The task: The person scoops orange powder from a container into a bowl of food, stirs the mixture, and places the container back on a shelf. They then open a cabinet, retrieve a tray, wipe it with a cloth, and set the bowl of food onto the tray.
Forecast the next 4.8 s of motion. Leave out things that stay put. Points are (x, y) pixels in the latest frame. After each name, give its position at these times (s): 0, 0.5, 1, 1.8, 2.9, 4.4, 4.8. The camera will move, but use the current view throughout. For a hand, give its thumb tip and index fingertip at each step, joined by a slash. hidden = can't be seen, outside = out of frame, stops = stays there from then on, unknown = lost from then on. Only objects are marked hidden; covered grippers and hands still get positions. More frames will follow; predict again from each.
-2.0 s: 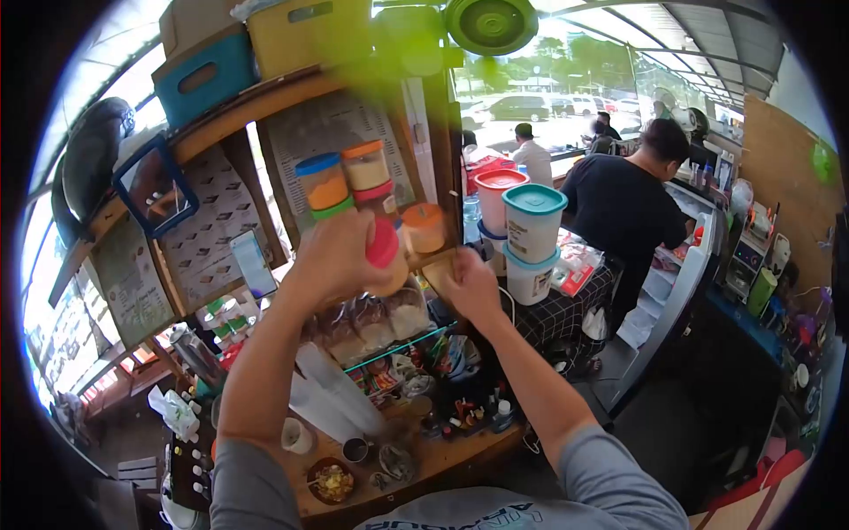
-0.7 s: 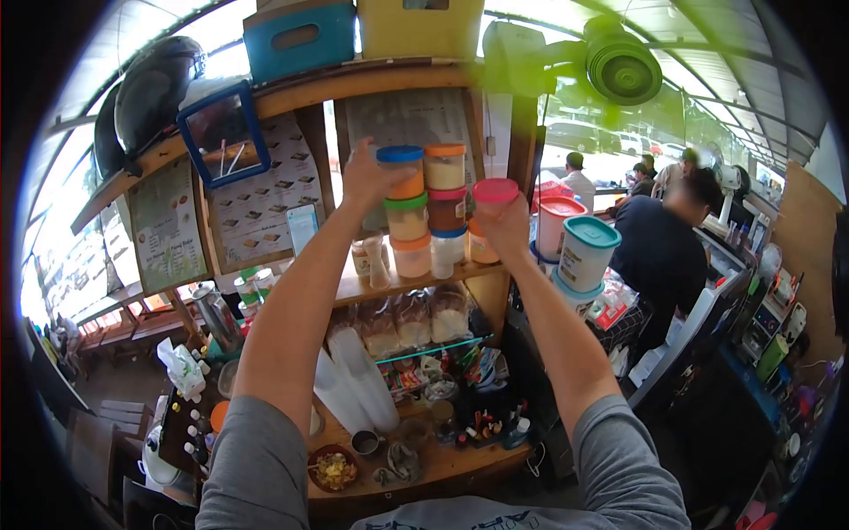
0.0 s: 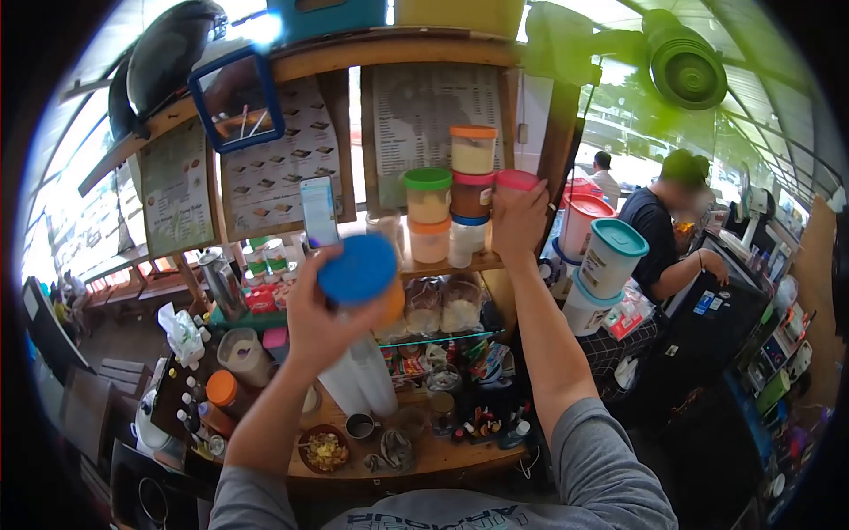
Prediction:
container of bright orange powder: (375, 299) (367, 442) (367, 482) (280, 452) (324, 468) (332, 465) (333, 462)
round blue lid: (357, 269) (348, 423) (348, 467) (248, 410) (273, 432) stops
small pale plastic spoon: hidden hidden hidden (288, 444) (314, 456) (323, 468) (319, 461)
left hand: (381, 305)/(340, 247) (374, 451)/(333, 411) (363, 494)/(372, 467) (258, 412)/(252, 402) (311, 462)/(307, 460) (321, 473)/(320, 471) (309, 459)/(310, 462)
right hand: (496, 196)/(546, 180) (470, 252)/(509, 217) (369, 505)/(351, 473) (280, 469)/(289, 438) (321, 482)/(332, 452) (335, 482)/(339, 453) (334, 482)/(341, 453)

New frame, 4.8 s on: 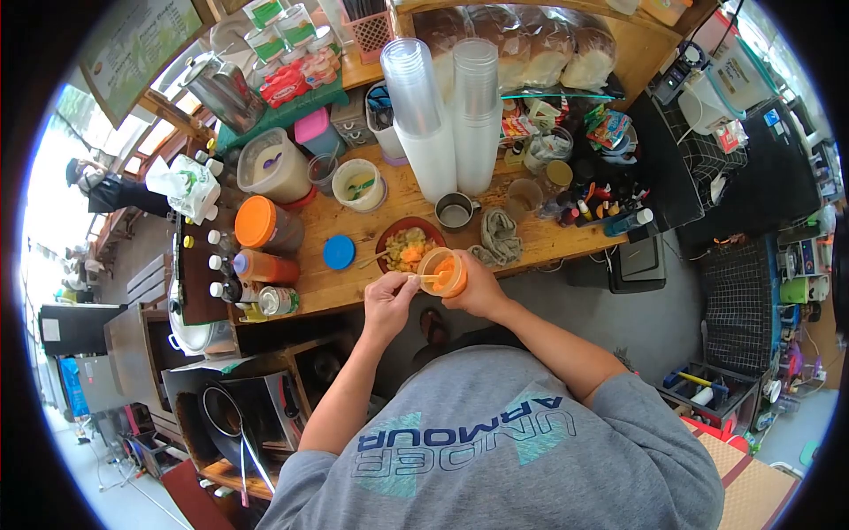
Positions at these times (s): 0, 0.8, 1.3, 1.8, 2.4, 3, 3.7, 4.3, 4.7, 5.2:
container of bright orange powder: (443, 273) (448, 274) (426, 274) (415, 264) (433, 246) (674, 79) hidden hidden hidden hidden
round blue lid: (338, 252) (338, 252) (338, 252) (327, 227) (417, 231) (698, 44) hidden hidden hidden hidden
small pale plastic spoon: (430, 277) (402, 251) (407, 274) (392, 261) hidden hidden hidden hidden hidden hidden
green-lidded plastic container: outside outside outside outside outside outside hidden hidden outside (328, 103)
left hand: (417, 279)/(416, 282) (386, 256)/(388, 256) (381, 255)/(382, 247) (342, 231)/(328, 207) (449, 257)/(432, 201) (686, 52)/outside unknown
right hand: (446, 301)/(448, 257) (449, 301)/(452, 258) (423, 299)/(427, 252) (406, 291)/(421, 239) (405, 253)/(438, 214) (653, 76)/(680, 26) unknown

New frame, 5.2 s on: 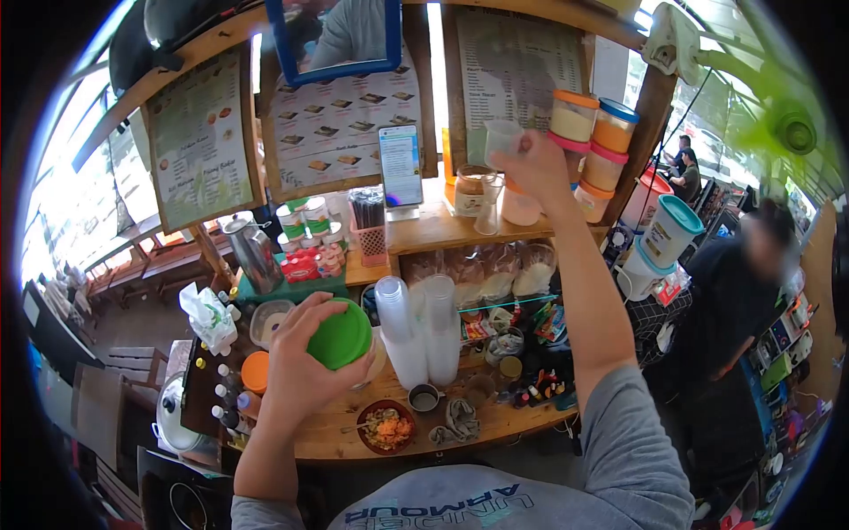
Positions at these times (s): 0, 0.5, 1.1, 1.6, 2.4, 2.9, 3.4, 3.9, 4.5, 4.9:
green-lidded plastic container: (345, 339) (313, 367) (372, 324) (567, 219) (529, 202) (529, 202) (529, 202) (529, 202) hidden hidden
container of pale peach powder: (521, 207) (521, 207) (522, 202) (596, 256) (541, 412) (352, 486) (329, 471) (345, 432) (386, 451) (387, 437)
round orange lid with sticker: (517, 187) (517, 187) (519, 179) (608, 234) (555, 395) (334, 478) (311, 463) (325, 423) (323, 415) (318, 419)
small clear plastic cup: (501, 142) (477, 165) (476, 170) (476, 170) (476, 170) (476, 170) (476, 170) hidden hidden hidden
left hand: (363, 352)/(342, 309) (331, 380)/(307, 341) (390, 341)/(376, 290) (572, 235)/(568, 202) (543, 437)/(583, 398) (341, 496)/(350, 479) (316, 486)/(327, 459) (343, 429)/(325, 410) (334, 408)/(315, 391) (361, 451)/(365, 414)
right hand: (496, 154)/(517, 149) (477, 172)/(493, 156) (526, 209)/(530, 180) (605, 272)/(615, 220) (561, 419)/(529, 332) (346, 499)/(329, 468) (316, 483)/(312, 443) (332, 442)/(344, 420) (363, 462)/(389, 435) (358, 445)/(395, 422)

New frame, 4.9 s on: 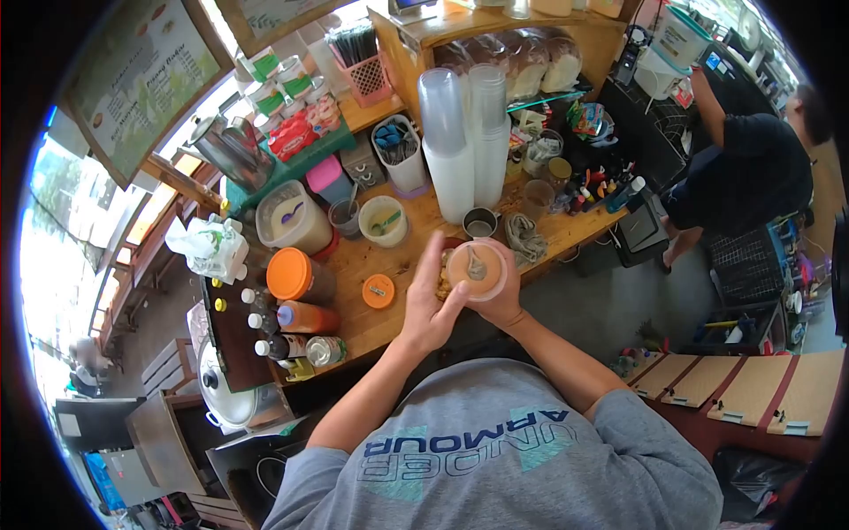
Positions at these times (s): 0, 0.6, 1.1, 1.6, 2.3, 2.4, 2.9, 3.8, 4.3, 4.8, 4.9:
container of pale peach powder: (476, 270) (460, 258) (464, 270) (469, 277) (472, 283) (471, 285) (460, 285) (461, 284) (477, 278) stops
small metal spoon: (475, 265) (459, 255) (462, 272) (468, 278) (476, 287) (474, 287) (466, 285) (461, 288) (464, 281) stops
left hand: (470, 291)/(453, 243) (428, 250)/(431, 228) (433, 268)/(433, 262) (439, 276)/(438, 274) (470, 287)/(472, 283) (467, 286)/(470, 281) (454, 291)/(454, 284) (455, 287)/(455, 288) (453, 279)/(456, 284) stops
right hand: (450, 292)/(487, 243) (439, 278)/(472, 229) (442, 287)/(465, 240) (451, 294)/(472, 245) (454, 305)/(473, 257) (454, 305)/(475, 257) (450, 307)/(467, 259) (457, 299)/(468, 258) (470, 297)/(482, 256) (477, 295)/(489, 254) (477, 296)/(490, 255)

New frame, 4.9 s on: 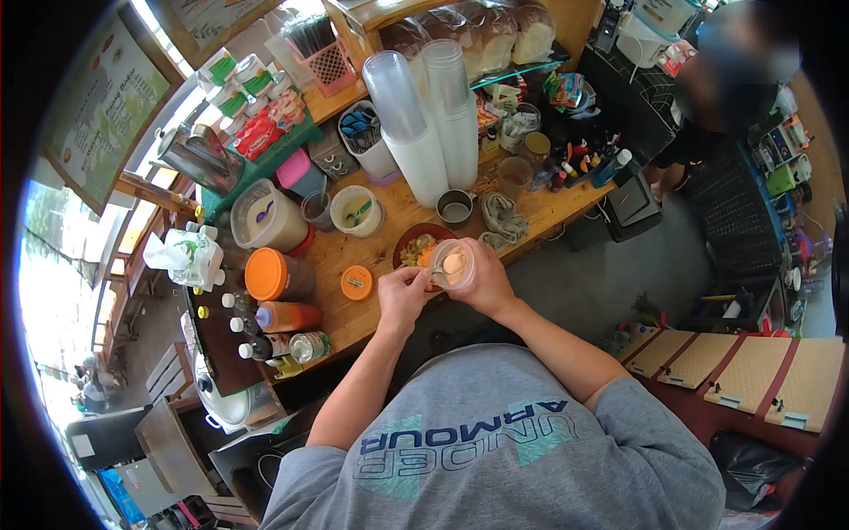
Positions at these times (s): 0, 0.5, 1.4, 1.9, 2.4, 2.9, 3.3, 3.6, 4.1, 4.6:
container of pale peach powder: (452, 265) (468, 266) (468, 273) (471, 278) (469, 279) (463, 277) (455, 278) (451, 285) (418, 286) (413, 264)
round orange lid with sticker: (356, 282) (356, 282) (356, 282) (356, 282) (356, 282) (356, 282) (356, 282) (358, 279) (394, 291) (393, 263)
small metal spoon: (439, 270) (412, 262) (413, 259) (412, 257) (410, 256) (412, 256) (437, 275) (436, 279) hidden hidden
left hand: (427, 267)/(431, 273) (397, 264)/(395, 265) (404, 264)/(403, 263) (401, 262)/(399, 262) (396, 262)/(395, 264) (399, 265)/(400, 268) (416, 276)/(416, 271) (367, 278)/(352, 261) (410, 311)/(406, 261) (417, 274)/(388, 233)
right hand: (449, 286)/(459, 243) (461, 289)/(479, 242) (460, 297)/(478, 252) (461, 302)/(481, 255) (458, 303)/(477, 257) (453, 300)/(468, 256) (442, 302)/(457, 257) (432, 311)/(449, 264) (389, 314)/(398, 268) (380, 293)/(388, 244)

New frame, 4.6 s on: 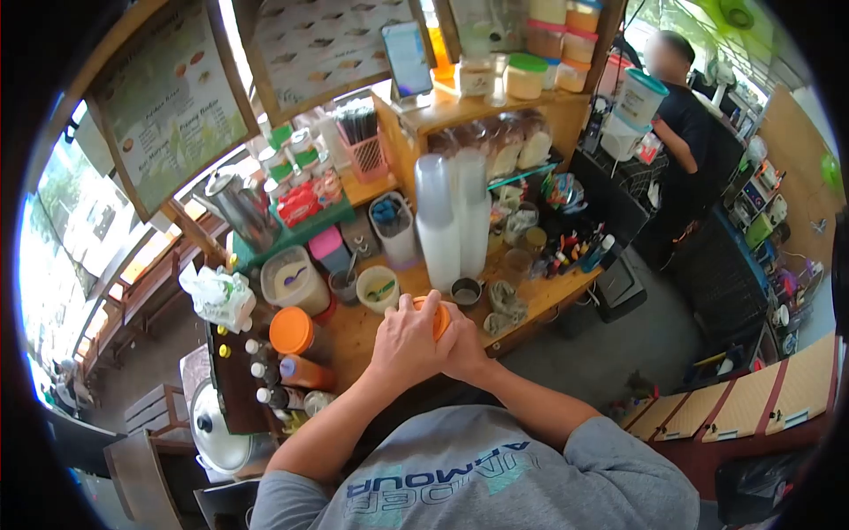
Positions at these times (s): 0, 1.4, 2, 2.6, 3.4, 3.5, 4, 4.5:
container of pale peach powder: (439, 327) (539, 45) (523, 43) hidden hidden hidden hidden hidden
round orange lid with sticker: (432, 317) (544, 25) (523, 26) hidden hidden hidden hidden hidden
metal stirring spoon: hidden hidden (414, 342) (426, 341) (429, 340) (440, 343) (439, 341) (429, 344)
left hand: (453, 324)/(431, 293) (565, 31)/(536, 1) (419, 342)/(402, 342) (421, 349)/(421, 343) (430, 346)/(430, 343) (436, 348)/(437, 345) (435, 348)/(436, 344) (430, 351)/(431, 347)
right hand: (417, 343)/(428, 303) (522, 104)/(526, 91) (522, 140)/(527, 130) (467, 335)/(469, 337) stops

